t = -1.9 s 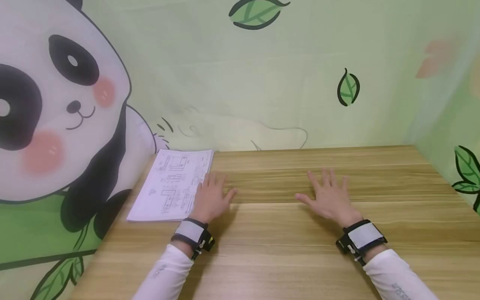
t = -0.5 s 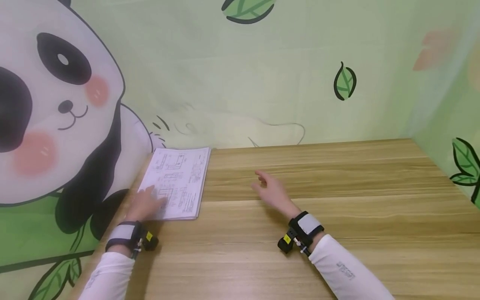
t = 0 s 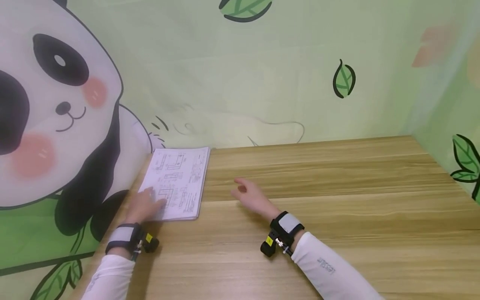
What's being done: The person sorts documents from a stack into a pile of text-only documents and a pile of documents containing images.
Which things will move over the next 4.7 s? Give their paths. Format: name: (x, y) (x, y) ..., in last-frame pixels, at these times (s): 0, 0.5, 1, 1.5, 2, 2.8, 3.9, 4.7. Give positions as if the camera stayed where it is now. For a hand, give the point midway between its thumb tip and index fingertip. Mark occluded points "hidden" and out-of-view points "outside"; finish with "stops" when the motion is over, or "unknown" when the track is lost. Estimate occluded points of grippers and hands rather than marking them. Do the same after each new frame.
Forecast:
technical drawing sheet: (172, 182) (172, 181) (184, 183) (205, 182) (211, 172) (253, 160) (311, 158) (337, 169)
left hand: (163, 190) (164, 190) (171, 192) (185, 192) (182, 183) (223, 168) (276, 174) (300, 189)
right hand: (231, 182) (215, 188) (214, 186) (219, 187) (235, 181) (272, 166) (328, 161) (354, 170)

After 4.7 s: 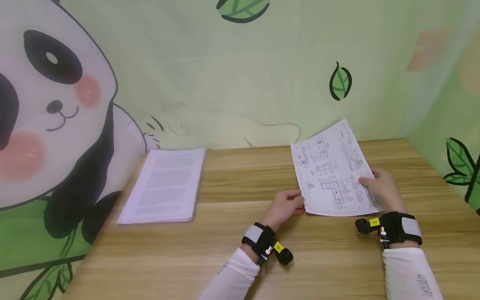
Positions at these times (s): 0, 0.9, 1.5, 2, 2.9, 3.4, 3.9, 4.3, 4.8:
left hand: (297, 191) (303, 195) (301, 192) (262, 182) (190, 175) (169, 181) (154, 189) (150, 193) (154, 193)
right hand: (350, 173) (361, 176) (355, 177) (327, 165) (279, 164) (250, 172) (229, 183) (215, 192) (206, 193)

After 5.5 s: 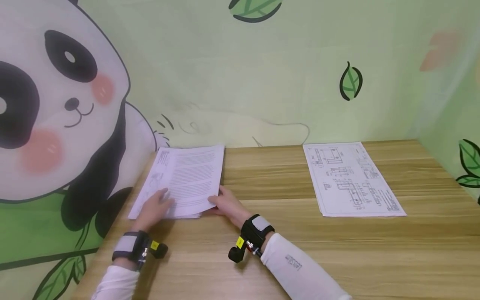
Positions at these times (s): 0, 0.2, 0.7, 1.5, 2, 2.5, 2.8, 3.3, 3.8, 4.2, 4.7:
full-page text sheet: (193, 180) (199, 179) (206, 169) (250, 167) (260, 174) (261, 183) stops
left hand: (174, 190) (177, 190) (177, 180) (220, 174) (229, 183) (229, 187) (227, 187) (213, 176) (185, 172) (173, 177) (160, 187)
right hand: (207, 190) (211, 191) (227, 186) (267, 174) (278, 180) (280, 181) (283, 181) (279, 169) (247, 169) (226, 176) (208, 188)

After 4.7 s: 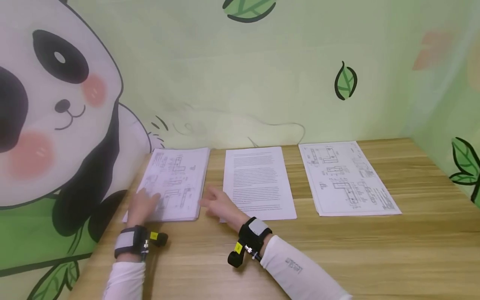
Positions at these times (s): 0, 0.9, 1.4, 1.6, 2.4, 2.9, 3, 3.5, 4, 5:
technical drawing sheet with red stamp: (171, 182) (183, 181) (183, 181) (183, 181) (196, 176) (209, 158) (215, 159) (245, 156) (293, 145) (335, 159)
left hand: (156, 189) (160, 189) (164, 187) (163, 186) (171, 185) (189, 172) (194, 171) (219, 168) (259, 167) (300, 187)
right hand: (203, 190) (202, 190) (202, 189) (204, 188) (218, 184) (234, 172) (239, 172) (268, 167) (313, 159) (359, 165)

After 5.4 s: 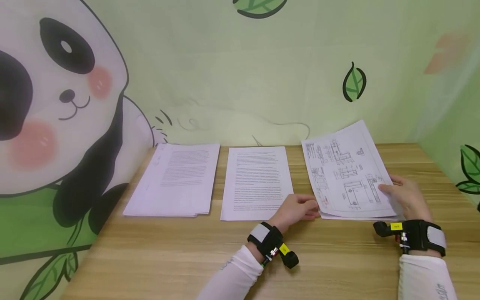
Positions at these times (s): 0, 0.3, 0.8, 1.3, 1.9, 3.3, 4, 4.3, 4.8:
half-page text sheet: (184, 178) (184, 178) (184, 178) (184, 178) (184, 178) (184, 178) (188, 178) (194, 179) (202, 165)
left hand: (310, 197) (310, 198) (310, 198) (287, 182) (249, 167) (173, 179) (164, 183) (166, 181) (170, 172)
right hand: (368, 178) (370, 180) (374, 180) (359, 163) (308, 161) (219, 181) (208, 188) (211, 186) (226, 177)

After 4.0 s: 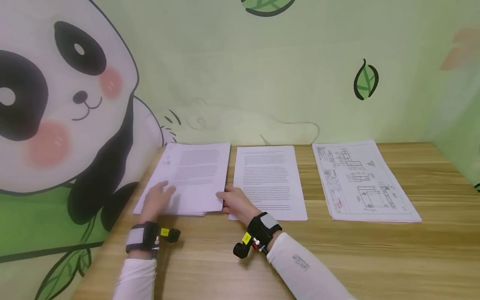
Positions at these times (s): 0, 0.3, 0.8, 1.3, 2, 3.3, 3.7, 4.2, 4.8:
half-page text sheet: (197, 177) (202, 178) (210, 164) (231, 161) (267, 168) (266, 181) stops
left hand: (173, 182) (175, 180) (179, 171) (204, 168) (236, 174) (230, 181) (221, 180) (196, 170) (168, 177)
right hand: (216, 187) (219, 185) (234, 176) (257, 171) (286, 173) (291, 180) (288, 177) (259, 173) (224, 181)

